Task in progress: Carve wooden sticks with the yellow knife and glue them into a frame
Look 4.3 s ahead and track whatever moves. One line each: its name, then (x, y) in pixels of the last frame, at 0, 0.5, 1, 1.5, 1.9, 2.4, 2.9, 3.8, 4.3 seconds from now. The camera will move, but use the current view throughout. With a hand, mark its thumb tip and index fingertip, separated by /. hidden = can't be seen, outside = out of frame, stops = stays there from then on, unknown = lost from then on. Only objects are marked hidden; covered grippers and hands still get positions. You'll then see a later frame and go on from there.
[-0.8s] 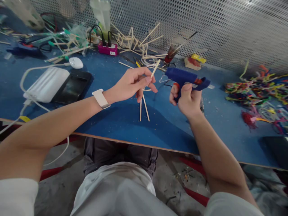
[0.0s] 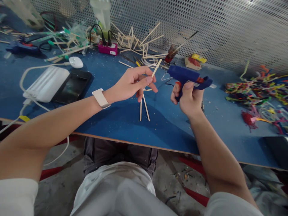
blue hot glue gun: (187, 78) (187, 79) (189, 77) (190, 74) (193, 75) (193, 74) (195, 72) (205, 68) (180, 82)
short wooden stick: (155, 70) (155, 69) (155, 70) (163, 86) (163, 87) (163, 86) (163, 85) (156, 72) (153, 71)
left hand: (157, 77)/(154, 84) (157, 75)/(153, 82) (157, 77)/(154, 84) (165, 93)/(158, 97) (165, 94)/(156, 98) (165, 93)/(155, 98) (164, 91)/(156, 97) (158, 81)/(153, 86) (157, 78)/(153, 83)
right hand: (187, 80)/(180, 91) (190, 81)/(176, 92) (198, 78)/(176, 90) (164, 84)/(170, 84) (165, 84)/(173, 82) (165, 87)/(172, 84) (168, 81)/(174, 82) (184, 74)/(197, 76) (182, 81)/(167, 91)

